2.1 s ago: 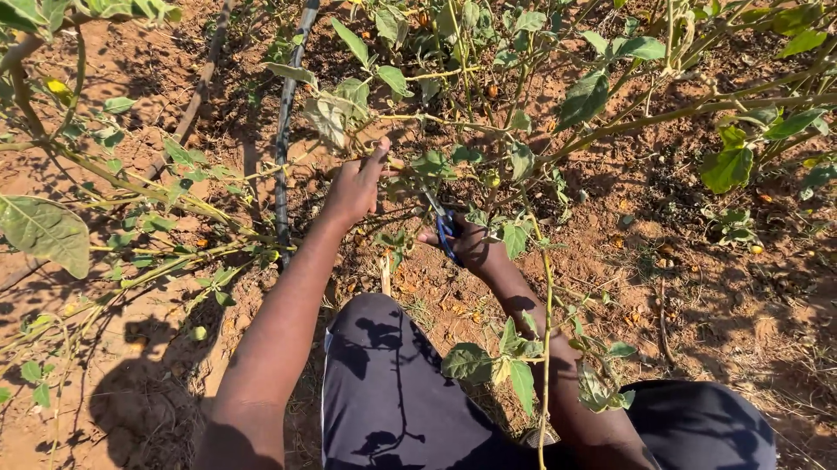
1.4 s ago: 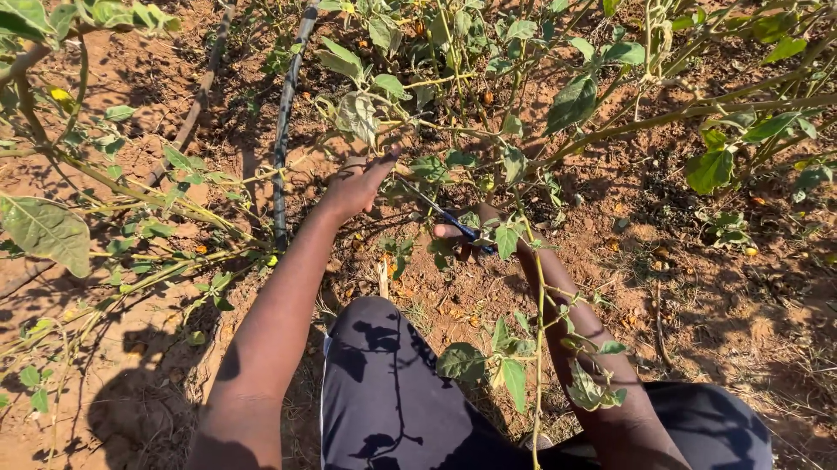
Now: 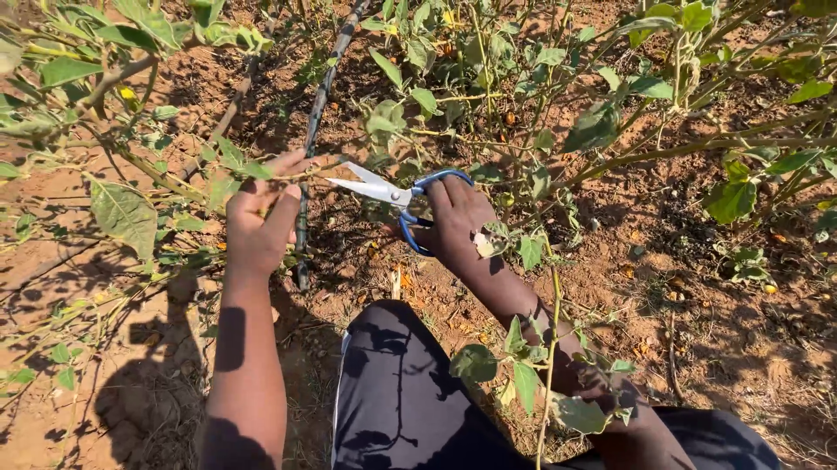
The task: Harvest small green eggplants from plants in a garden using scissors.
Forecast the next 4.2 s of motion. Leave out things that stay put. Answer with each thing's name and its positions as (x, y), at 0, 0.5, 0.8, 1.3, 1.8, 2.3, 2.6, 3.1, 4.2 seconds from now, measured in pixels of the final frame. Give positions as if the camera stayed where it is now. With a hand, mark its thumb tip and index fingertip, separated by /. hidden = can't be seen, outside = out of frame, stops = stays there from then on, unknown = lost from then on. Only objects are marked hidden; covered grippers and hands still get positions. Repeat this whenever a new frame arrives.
blue-handled scissors: (403, 198) (405, 191) (399, 185) (405, 183) (395, 174) (387, 206) (387, 205) (383, 209) (402, 218)
left hand: (289, 182)/(295, 153) (272, 157)/(298, 160) (270, 155)/(298, 157) (269, 151)/(297, 153) (281, 152)/(307, 155) (291, 153)/(308, 160) (290, 155)/(300, 162) (288, 161)/(295, 165) (304, 207)/(308, 194)
right hand: (391, 229)/(427, 186) (405, 209)/(434, 175) (396, 204)/(424, 171) (412, 200)/(431, 167) (403, 192)/(421, 163) (375, 232)/(408, 218) (374, 246)/(410, 213) (376, 229)/(409, 222) (386, 243)/(421, 212)

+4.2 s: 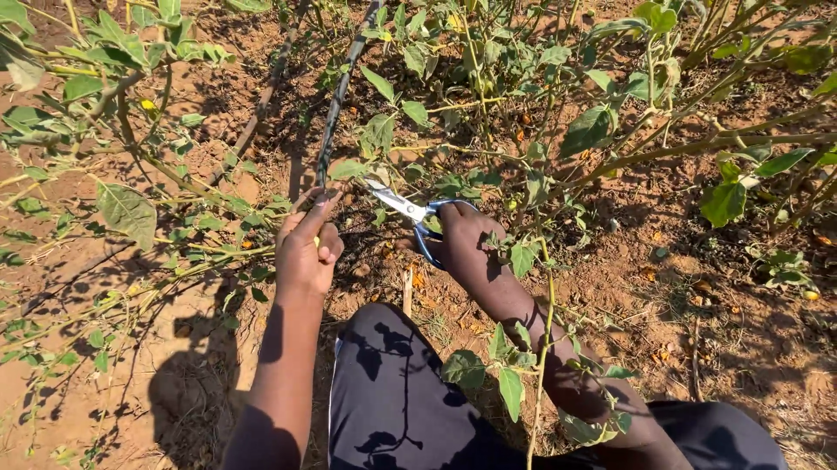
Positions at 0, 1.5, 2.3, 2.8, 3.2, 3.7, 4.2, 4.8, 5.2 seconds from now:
blue-handled scissors: (418, 215) (502, 304) outside outside outside outside outside (726, 371) (726, 306)
small pale green eggplant: (316, 240) (448, 291) outside outside hidden hidden hidden hidden hidden
left hand: (320, 204)/(325, 190) (424, 268)/(438, 260) (711, 440)/outside outside outside outside (610, 334)/(626, 353) (472, 280)/(499, 288) (510, 252)/(528, 258)
right hand: (402, 241)/(438, 209) (466, 305)/(481, 287) outside outside outside outside outside (724, 344)/(694, 341) (713, 283)/(682, 295)

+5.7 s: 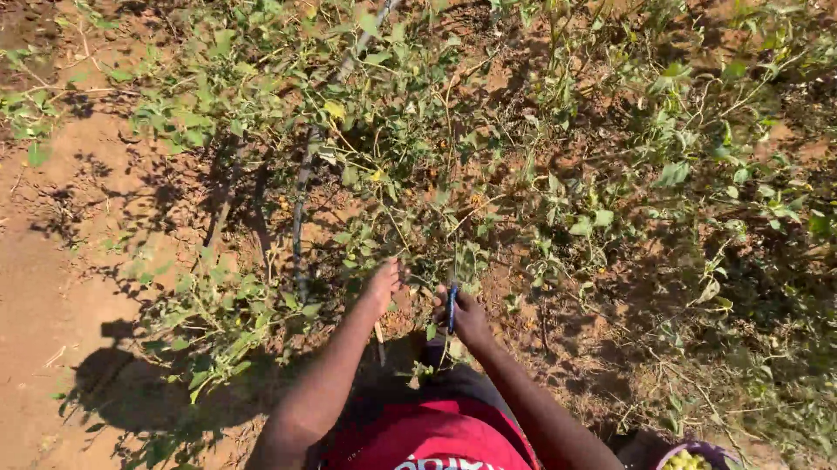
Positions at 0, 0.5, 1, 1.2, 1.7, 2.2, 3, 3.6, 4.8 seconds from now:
blue-handled scissors: (452, 298) (423, 279) (434, 276) (433, 277) (430, 284) (432, 285) (437, 277) (437, 273) (442, 281)
left hand: (393, 256)/(403, 258) (393, 248)/(392, 233) (380, 247)/(373, 237) (381, 258)/(383, 233) (397, 251)/(405, 235) (396, 256)/(399, 232) (401, 249)/(401, 235) (401, 253)/(405, 238) (378, 180)/(385, 185)
right hand: (444, 289)/(440, 296) (412, 272)/(415, 282) (430, 274)/(429, 279) (429, 278)/(430, 279) (425, 282)/(420, 293) (426, 283)/(421, 296) (435, 279)/(433, 292) stops

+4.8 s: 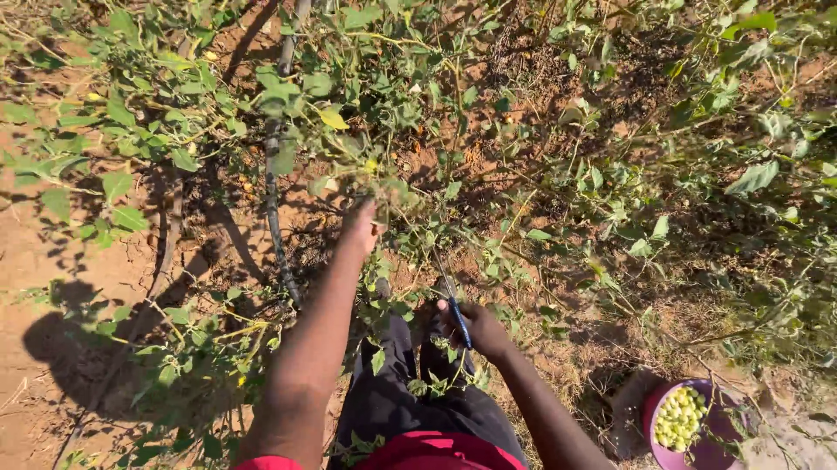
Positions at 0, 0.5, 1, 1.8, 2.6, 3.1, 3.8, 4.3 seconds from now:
blue-handled scissors: (455, 311) (501, 317) (525, 292) (516, 276) (523, 318) (520, 313) (546, 299) (557, 294)
small pale green eggplant: hidden hidden (487, 262) (474, 265) (468, 266) (466, 269) (335, 243) (350, 234)
left hand: (374, 193)/(381, 197) (404, 256)/(415, 259) (471, 290)/(477, 278) (485, 271)/(483, 255) (478, 267)/(469, 246) (478, 275)/(470, 252) (330, 229)/(340, 224) (338, 220)/(352, 223)
right hand: (447, 309)/(446, 323) (492, 313)/(485, 325) (513, 294)/(512, 284) (504, 281)/(503, 271) (522, 325)/(504, 337) (514, 321)/(517, 341) (542, 302)/(526, 321) (551, 288)/(526, 302)

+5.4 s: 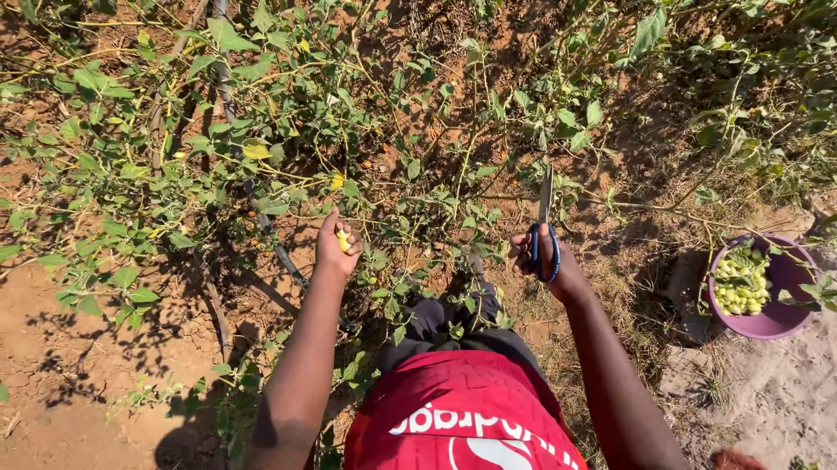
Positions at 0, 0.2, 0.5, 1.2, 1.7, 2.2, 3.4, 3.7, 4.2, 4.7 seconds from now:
blue-handled scissors: (543, 230) (548, 230) (547, 230) (560, 244) (611, 275) (660, 301) (831, 299) outside outside outside
small pale green eggplant: (341, 236) (340, 237) (347, 237) (401, 224) (476, 228) (585, 262) hidden hidden hidden hidden
small yellow-green eggplant: (344, 244) (344, 246) (349, 246) (400, 237) (472, 241) (577, 274) hidden hidden hidden hidden
left hand: (333, 209)/(337, 227) (334, 209)/(336, 227) (339, 210)/(343, 226) (381, 201)/(405, 207) (458, 201)/(486, 215) (578, 227)/(602, 252) (807, 254)/(816, 279) (825, 255)/(815, 267) (807, 275)/(788, 285) outside/(830, 339)
right hand: (546, 225)/(515, 241) (550, 225)/(518, 241) (547, 225)/(517, 242) (545, 243)/(527, 248) (593, 263)/(576, 268) (640, 284)/(623, 286) (793, 309)/(798, 303) outside outside (809, 351)/(818, 353)

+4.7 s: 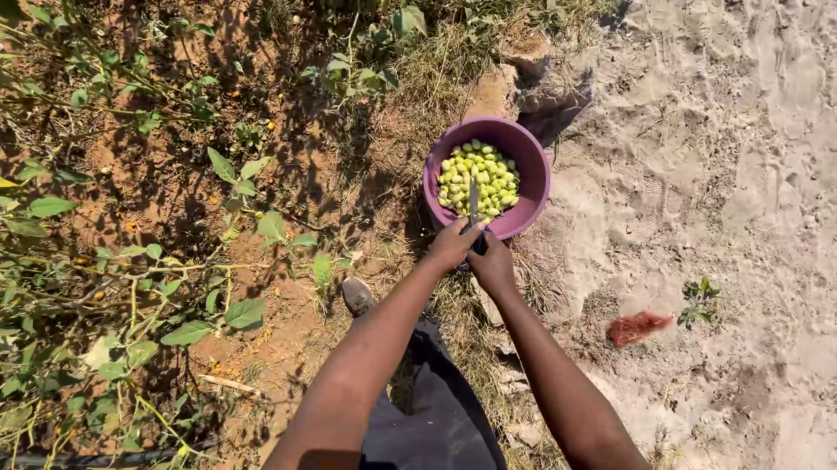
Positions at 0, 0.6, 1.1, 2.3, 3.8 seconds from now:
blue-handled scissors: (475, 225) (467, 257) (464, 254) (450, 230) hidden
left hand: (483, 224)/(480, 221) (479, 243)/(476, 230) (478, 245)/(467, 231) (385, 278)/(382, 272) outside
right hand: (468, 247)/(478, 240) (490, 212)/(490, 213) (480, 217)/(481, 218) (432, 253)/(427, 253) outside

